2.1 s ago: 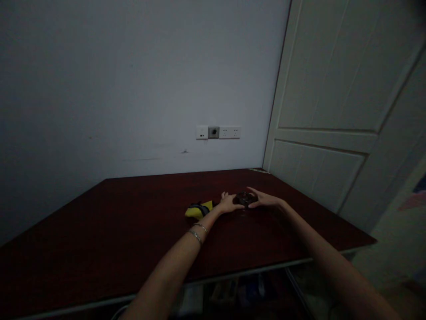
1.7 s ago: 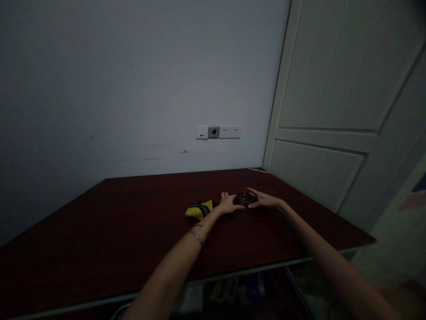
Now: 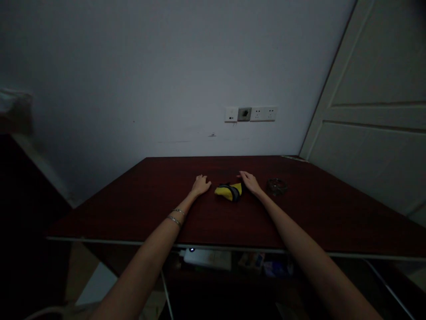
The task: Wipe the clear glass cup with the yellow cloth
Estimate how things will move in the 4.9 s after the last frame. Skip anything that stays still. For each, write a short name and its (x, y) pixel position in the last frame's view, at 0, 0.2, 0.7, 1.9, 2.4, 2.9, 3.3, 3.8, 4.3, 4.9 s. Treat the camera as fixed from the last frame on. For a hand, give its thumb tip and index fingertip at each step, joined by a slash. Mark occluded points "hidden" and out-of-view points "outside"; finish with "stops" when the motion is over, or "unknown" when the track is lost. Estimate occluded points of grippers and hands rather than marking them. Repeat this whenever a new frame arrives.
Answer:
clear glass cup: (276, 188) (276, 188) (276, 188) (276, 188) (276, 188) (277, 186) (276, 185) (267, 172) (205, 163) (183, 180)
left hand: (210, 182)/(207, 178) (210, 182)/(207, 178) (210, 182)/(207, 178) (208, 181)/(205, 176) (243, 173)/(242, 166) (279, 198)/(273, 187) (277, 193)/(271, 186) (265, 180)/(262, 174) (198, 170)/(202, 166) (176, 188)/(182, 181)
right hand: (241, 173)/(238, 174) (239, 175)/(235, 176) (239, 175)/(236, 174) (245, 168)/(240, 162) (281, 185)/(287, 161) (281, 194)/(285, 172) (280, 194)/(283, 172) (270, 181)/(276, 159) (203, 171)/(214, 150) (182, 189)/(190, 167)

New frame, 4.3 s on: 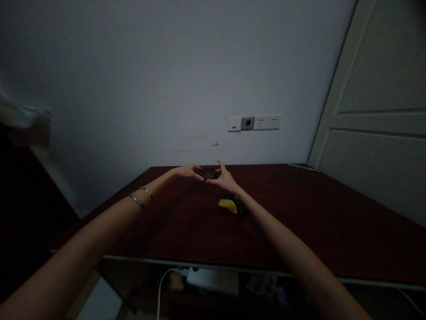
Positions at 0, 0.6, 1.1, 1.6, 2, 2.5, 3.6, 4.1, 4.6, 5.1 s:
clear glass cup: (209, 173) (186, 191) stops
yellow and grey cloth: (230, 205) (230, 205) (230, 205) (230, 205) (230, 205) (230, 205) (237, 211) (230, 203) (229, 208) (232, 208)
left hand: (202, 180)/(206, 176) (180, 199)/(186, 191) (181, 201)/(187, 193) (179, 202)/(187, 193) (188, 180)/(190, 178) (220, 204)/(230, 194) (233, 222)/(235, 207) (217, 197)/(218, 189) (212, 211)/(223, 207) (209, 202)/(210, 199)
right hand: (207, 182)/(218, 160) (186, 199)/(194, 176) (186, 203)/(195, 179) (188, 204)/(194, 180) (228, 182)/(225, 177) (244, 200)/(239, 193) (242, 202)/(237, 193) (242, 205)/(238, 195) (242, 214)/(235, 209) (255, 207)/(246, 201)

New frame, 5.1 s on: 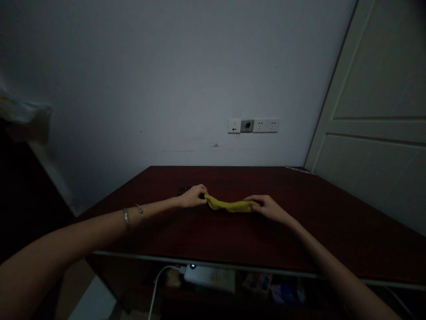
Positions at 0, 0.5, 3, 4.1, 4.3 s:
yellow and grey cloth: (230, 206) (226, 213) (226, 216) (195, 209) (181, 208)
left hand: (208, 200)/(209, 198) (203, 213)/(204, 208) (222, 224)/(228, 209) (172, 211)/(171, 210) (157, 211)/(155, 208)
right hand: (252, 206)/(244, 201) (249, 211)/(243, 205) (239, 227)/(229, 214) (217, 208)/(213, 197) (203, 208)/(199, 199)

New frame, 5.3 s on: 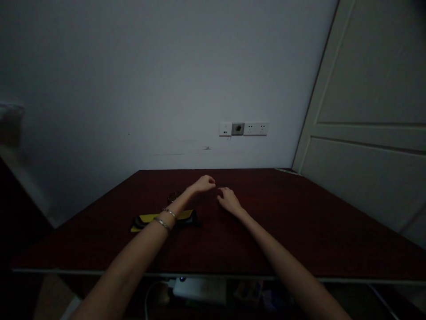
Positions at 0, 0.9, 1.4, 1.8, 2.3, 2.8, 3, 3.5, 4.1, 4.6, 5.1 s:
clear glass cup: (174, 197) (174, 197) (174, 197) (174, 197) (174, 197) (174, 197) (174, 197) (174, 196) (181, 193) (212, 183) (224, 187)
yellow and grey cloth: (162, 220) (162, 220) (162, 220) (167, 219) (180, 203) (176, 203) (176, 203) (175, 202) (181, 199) (212, 188) (224, 193)
left hand: (215, 188)/(216, 185) (219, 201)/(220, 197) (162, 196)/(163, 198) (148, 222)/(147, 221) (162, 205)/(163, 202) (163, 203)/(164, 191) (165, 196)/(165, 194) (165, 191)/(171, 196) (172, 184)/(178, 188) (201, 173)/(207, 177) (213, 175)/(218, 180)
right hand: (219, 196)/(217, 189) (224, 199)/(222, 195) (191, 217)/(188, 209) (192, 217)/(186, 207) (201, 200)/(196, 198) (192, 193)/(187, 191) (189, 191)/(183, 190) (185, 185)/(181, 188) (191, 184)/(187, 185) (222, 175)/(216, 175) (235, 178)/(228, 179)

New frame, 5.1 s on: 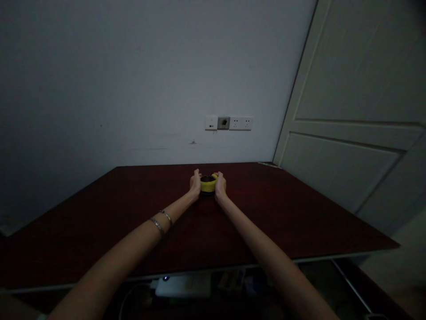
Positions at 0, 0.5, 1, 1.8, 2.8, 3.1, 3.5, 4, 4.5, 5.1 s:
clear glass cup: (208, 181) (206, 187) (205, 190) (205, 192) stops
yellow and grey cloth: (208, 188) (206, 194) (205, 196) (206, 198) (205, 198) (206, 198) (202, 198) (201, 198) (210, 180) (220, 175)
left hand: (197, 170)/(203, 175) (196, 176)/(202, 181) (196, 179)/(201, 184) (196, 181)/(201, 185) (196, 182)/(201, 186) (195, 183)/(200, 187) (182, 176)/(187, 180) (185, 173)/(190, 177) (200, 162)/(203, 160) (218, 172)/(218, 168)
right hand: (220, 173)/(213, 174) (216, 178)/(211, 179) (215, 182)/(210, 182) (214, 184)/(210, 183) (214, 184)/(209, 184) (216, 183)/(210, 183) (213, 191)/(211, 187) (209, 197)/(208, 196) (213, 171)/(214, 172) (221, 165)/(223, 161)

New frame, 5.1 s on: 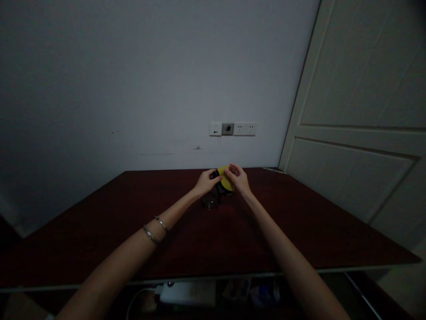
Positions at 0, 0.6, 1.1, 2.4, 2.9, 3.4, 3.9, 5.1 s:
clear glass cup: (209, 201) (209, 201) (210, 198) (207, 193) (207, 196) (207, 195) (205, 191) (204, 188)
yellow and grey cloth: (225, 180) (230, 184) (232, 187) (209, 186) (211, 190) (210, 189) (208, 186) hidden
left hand: (222, 177)/(223, 173) (211, 183)/(207, 176) (211, 207)/(207, 193) (213, 201)/(206, 188) (213, 206)/(209, 189) (213, 206)/(209, 189) (211, 202)/(207, 186) (210, 200)/(206, 187)
right hand: (225, 171)/(228, 166) (229, 182)/(228, 183) (233, 183)/(232, 185) (217, 187)/(209, 182) (218, 201)/(208, 201) (216, 200)/(207, 201) (211, 197)/(206, 197) (208, 199)/(205, 194)

